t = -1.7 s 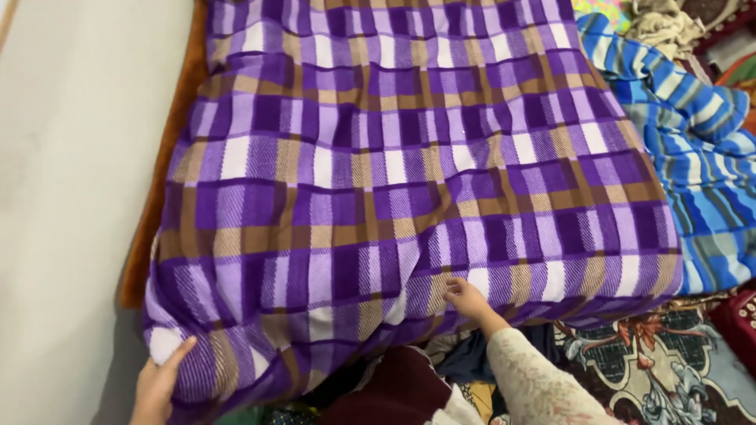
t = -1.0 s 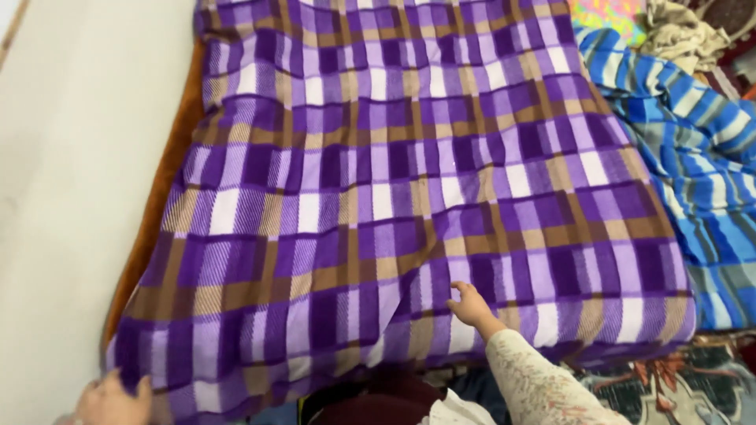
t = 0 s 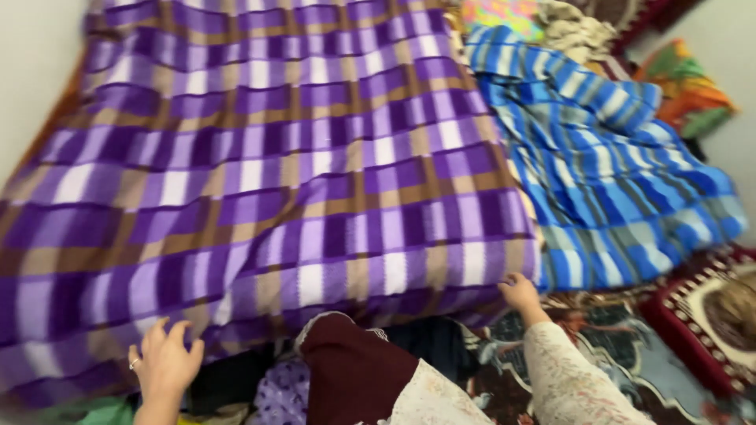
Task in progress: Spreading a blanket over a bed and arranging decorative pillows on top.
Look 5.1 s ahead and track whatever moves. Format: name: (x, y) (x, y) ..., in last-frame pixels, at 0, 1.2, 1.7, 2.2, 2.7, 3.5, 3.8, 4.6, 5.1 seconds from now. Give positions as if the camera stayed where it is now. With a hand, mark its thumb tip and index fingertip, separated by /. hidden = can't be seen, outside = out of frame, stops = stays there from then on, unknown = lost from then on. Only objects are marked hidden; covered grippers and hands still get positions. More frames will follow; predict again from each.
purple plaid blanket: (272, 148) (376, 154) (372, 186) (366, 178) (400, 174) (380, 136) (382, 135) (383, 126) (342, 127)
left hand: (199, 343)/(190, 325) (437, 353)/(425, 344) (469, 395)/(459, 382) (468, 413)/(461, 401) (484, 351)/(494, 349) (455, 336)/(449, 336) (436, 292)/(425, 309) (377, 244)/(375, 245) (365, 305)/(356, 306)
right hand: (498, 283)/(508, 275) (495, 262)/(530, 261) (507, 208)/(500, 200) (507, 259)/(511, 263) (522, 243)/(518, 242) (548, 248)/(542, 242) (548, 226)/(545, 223) (558, 182)/(556, 178) (505, 167)/(511, 154)

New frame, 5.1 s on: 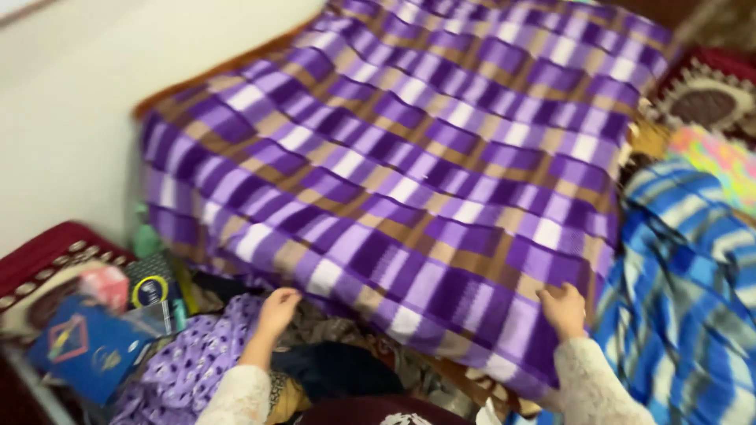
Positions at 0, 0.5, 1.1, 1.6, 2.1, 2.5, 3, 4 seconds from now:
purple plaid blanket: (419, 165) (419, 165) (419, 165) (419, 165) (419, 165) (419, 165) (350, 142) (334, 159)
left hand: (305, 293)/(302, 289) (282, 386)/(294, 348) outside (96, 256)/(98, 239) (96, 203)/(97, 199) (127, 161)/(120, 159) (161, 137)/(139, 128) (171, 145)/(154, 139)
right hand: (537, 289)/(560, 284) (319, 177)/(329, 157) (296, 134)/(296, 132) (319, 202)/(323, 203) (308, 184)/(313, 188) (327, 220)/(333, 223) (294, 243)/(300, 277) (277, 234)/(286, 247)

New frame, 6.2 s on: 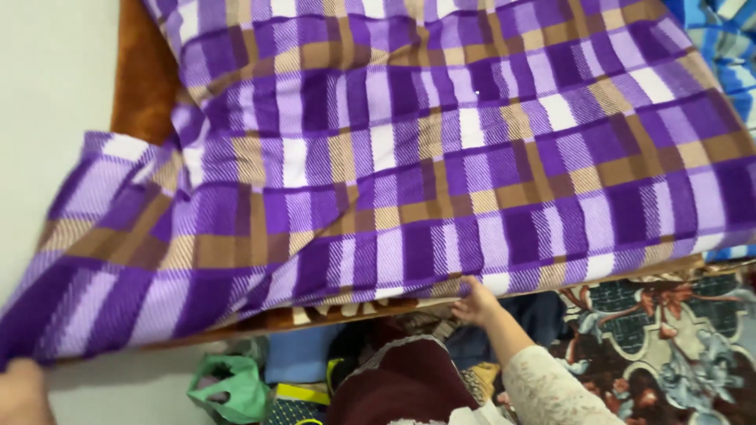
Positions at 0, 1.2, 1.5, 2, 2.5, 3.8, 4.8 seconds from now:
purple plaid blanket: (413, 136) (397, 160) (400, 143) (384, 70) (384, 70) (695, 106) (619, 118)
left hand: (12, 361)/(14, 383) (104, 343)/(119, 377) (112, 383)/(131, 377) (192, 293)/(195, 289) (394, 267)/(393, 264) (596, 332)/(589, 330) outside
right hand: (461, 277)/(459, 290) (462, 281)/(458, 285) (496, 289)/(493, 297) (654, 346)/(645, 339) outside outside (750, 240)/outside

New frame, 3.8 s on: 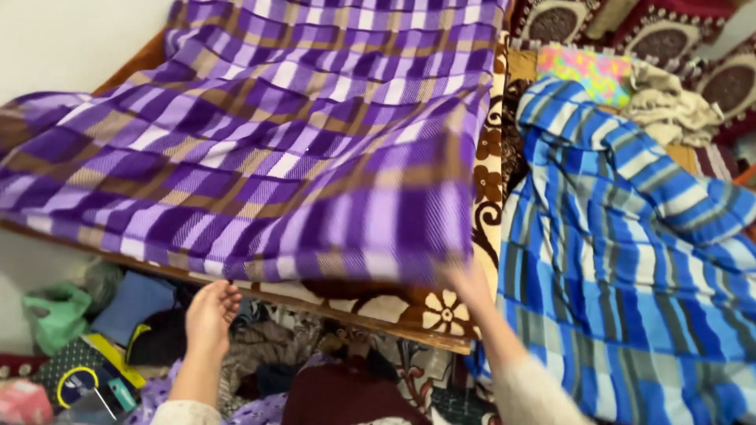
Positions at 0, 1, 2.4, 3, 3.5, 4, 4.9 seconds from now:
purple plaid blanket: (313, 130) (320, 147) (333, 128) (333, 128) (333, 128) (333, 128) (383, 110)
left hand: (225, 285)/(225, 284) (188, 406)/(193, 404) (446, 260)/(447, 260) (455, 168)/(451, 170) (466, 179)/(462, 184) (480, 138)/(480, 164) (476, 137)/(474, 142)
right hand: (435, 263)/(440, 271) (463, 314)/(492, 281) (651, 270)/(641, 250) (613, 108)/(610, 109) (584, 40)/(575, 40) (540, 9)/(534, 11) (489, 30)/(486, 32)

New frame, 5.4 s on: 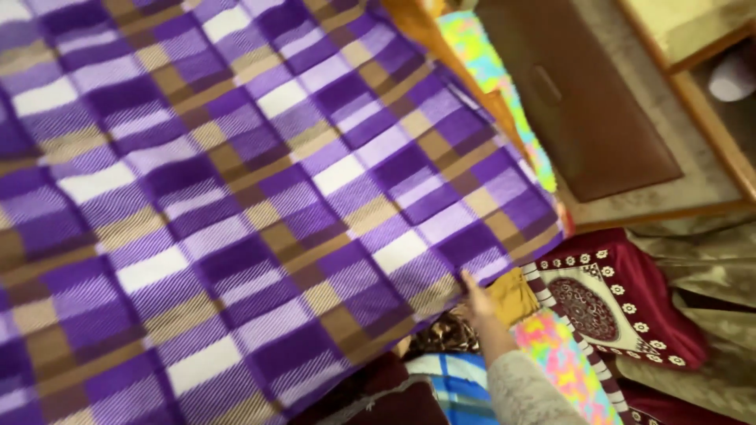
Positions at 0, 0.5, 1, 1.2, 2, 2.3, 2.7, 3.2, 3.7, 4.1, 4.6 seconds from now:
purple plaid blanket: (236, 189) (227, 160) (133, 178) (98, 154) (98, 154) (98, 154) (98, 154) (98, 154) (98, 154) (98, 154) outside
right hand: (458, 266)/(458, 278) (521, 247)/(533, 249) (540, 188)/(546, 216) (479, 137)/(501, 132) outside outside outside outside outside outside outside

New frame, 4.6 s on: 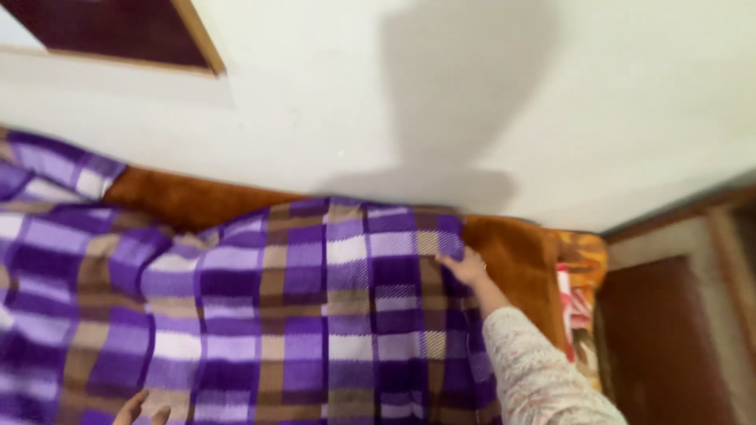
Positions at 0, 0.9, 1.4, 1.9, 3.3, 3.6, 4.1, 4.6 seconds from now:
purple plaid blanket: (230, 325) (159, 348) (203, 317) (171, 332) (167, 395) (195, 343) (229, 374) (226, 348)
left hand: (172, 402)/(151, 382) outside/(181, 410) outside/(155, 423) (188, 423)/(185, 411) outside outside outside outside
right hand: (437, 254)/(451, 248) (337, 278)/(355, 269) (613, 138)/(621, 139) (443, 86)/(434, 72) (399, 349)/(419, 342) (466, 367)/(477, 364) (416, 410)/(419, 388) (461, 380)/(481, 382)

